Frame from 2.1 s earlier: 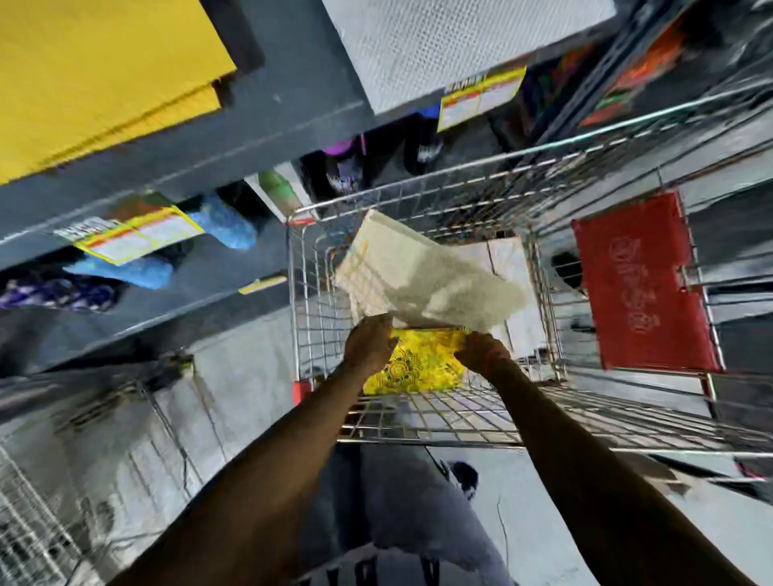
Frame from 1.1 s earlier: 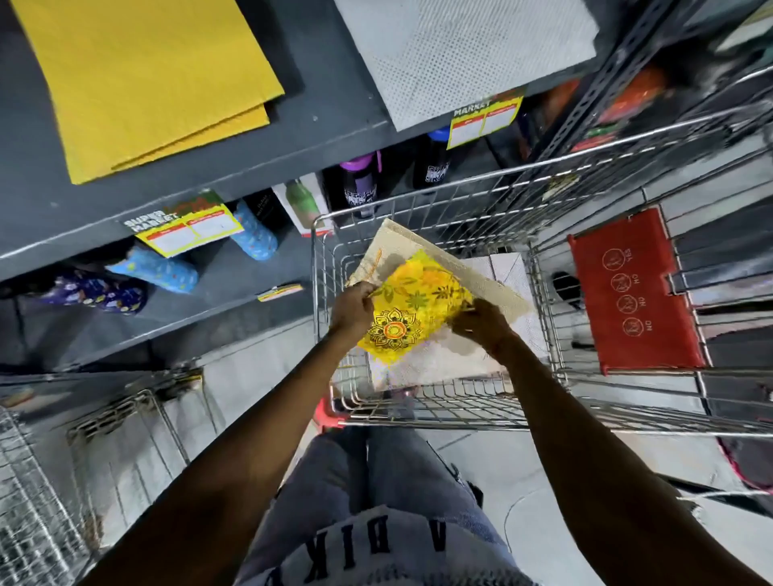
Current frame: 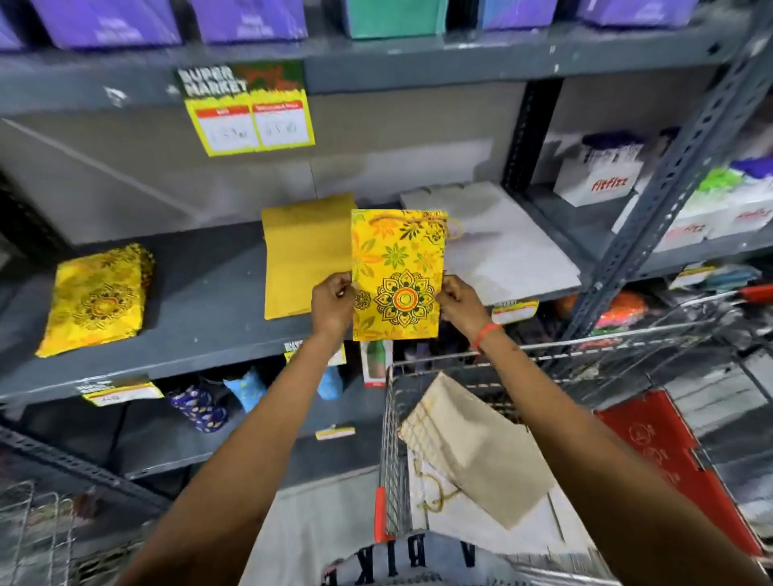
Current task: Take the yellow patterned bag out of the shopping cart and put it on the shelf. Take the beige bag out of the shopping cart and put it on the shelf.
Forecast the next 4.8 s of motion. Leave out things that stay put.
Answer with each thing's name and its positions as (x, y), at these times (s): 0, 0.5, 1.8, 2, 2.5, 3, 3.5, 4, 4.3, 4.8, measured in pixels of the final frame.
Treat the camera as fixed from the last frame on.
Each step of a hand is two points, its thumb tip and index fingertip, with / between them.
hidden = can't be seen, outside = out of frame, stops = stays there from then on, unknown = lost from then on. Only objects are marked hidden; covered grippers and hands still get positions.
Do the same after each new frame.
yellow patterned bag: (397, 274) (324, 249) (91, 291) stops
beige bag: (477, 447) (477, 447) (477, 447) (477, 447) (467, 436) (472, 405) (450, 267) (434, 264) (376, 265) (321, 250)
left hand: (349, 287)/(354, 281) (278, 259)/(286, 247) (220, 330)/(205, 317) (358, 377)/(351, 367) (450, 462)/(452, 460) (458, 447)/(456, 438) (390, 293)/(391, 277) (373, 274)/(378, 265) (312, 265)/(319, 254) (268, 259)/(274, 250)
right hand: (435, 294)/(430, 293) (374, 275)/(369, 279) (250, 313)/(255, 311) (371, 343)/(368, 339) (503, 404)/(498, 424) (534, 402)/(534, 400) (506, 277)/(499, 274) (479, 260)/(482, 259) (419, 253)/(419, 253) (369, 249)/(376, 245)

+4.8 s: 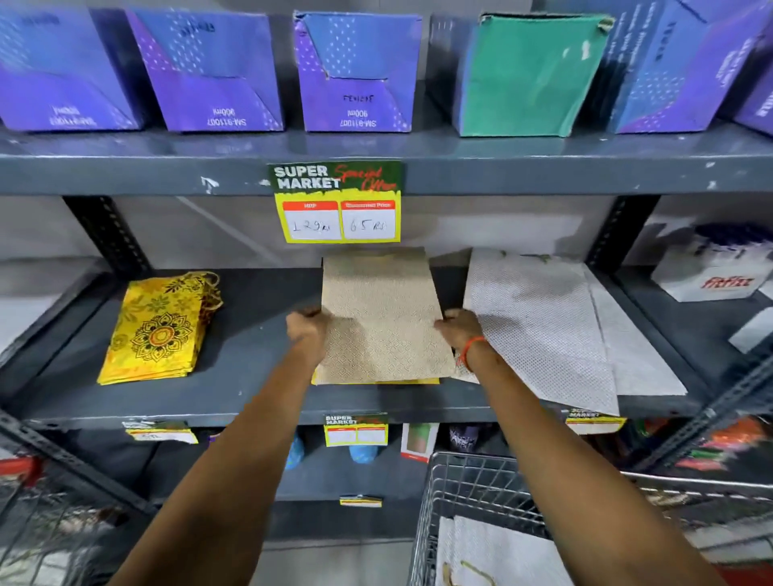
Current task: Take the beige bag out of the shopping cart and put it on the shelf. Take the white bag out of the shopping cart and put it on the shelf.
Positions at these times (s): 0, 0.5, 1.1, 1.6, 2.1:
white dotted bag: (505, 556) (505, 556) (505, 556) outside (535, 583)
left hand: (326, 320)/(332, 311) (356, 335)/(342, 315) outside unknown
right hand: (432, 326)/(439, 320) (446, 345)/(447, 328) (558, 561)/(561, 546) (548, 568)/(537, 532) (574, 526)/(568, 514)

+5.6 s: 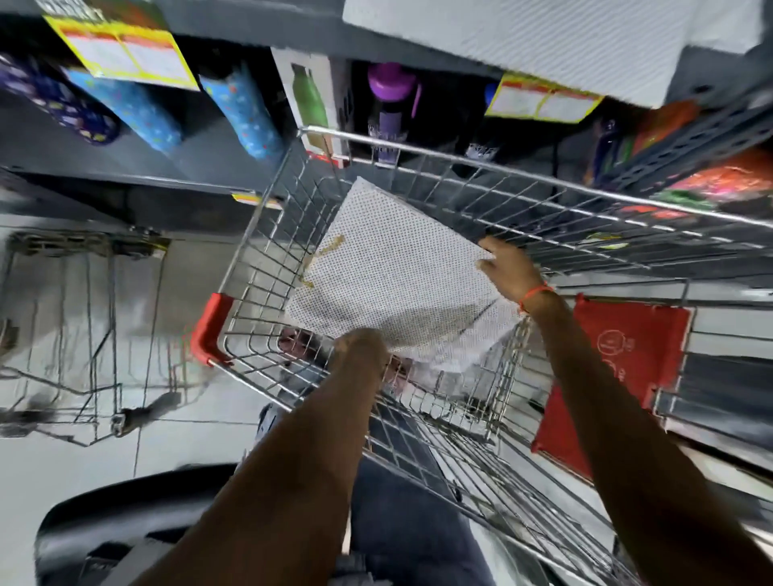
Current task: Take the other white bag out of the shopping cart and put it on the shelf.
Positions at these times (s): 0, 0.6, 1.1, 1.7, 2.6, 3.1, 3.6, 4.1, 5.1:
white dotted bag: (405, 278) outside outside outside outside outside outside outside outside
left hand: (387, 327)/(370, 331) outside outside outside outside outside (493, 76)/outside (487, 15)/outside outside
right hand: (486, 255)/(483, 238) (728, 65)/(732, 20) outside outside outside outside (671, 79)/outside (715, 56)/outside outside

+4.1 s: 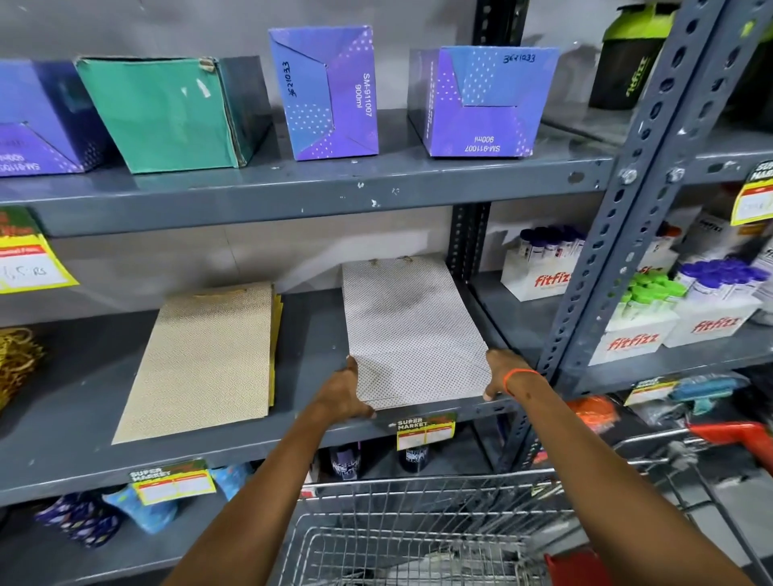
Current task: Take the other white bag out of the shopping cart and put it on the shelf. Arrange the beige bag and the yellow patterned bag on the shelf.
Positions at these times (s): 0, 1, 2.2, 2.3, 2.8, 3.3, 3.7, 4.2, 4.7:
yellow patterned bag: (10, 365) (10, 365) (10, 365) (10, 365) (10, 365) (10, 365) (10, 365) (5, 391) (9, 391)
beige bag: (203, 360) (203, 360) (206, 346) (208, 346) (212, 345) (207, 345) (217, 344) stops
white dotted bag: (411, 330) (411, 322) (431, 326) stops
left hand: (376, 414)/(349, 359) (365, 415)/(330, 365) (147, 437)/(145, 404) (144, 438)/(144, 406) (149, 440)/(142, 406) (135, 431)/(125, 394) (7, 422)/outside outside outside
right hand: (489, 399)/(492, 368) (441, 379)/(444, 355) (232, 419)/(267, 365) (235, 421)/(267, 367) (244, 425)/(276, 357) (227, 418)/(254, 375) (41, 413)/(71, 387) outside outside

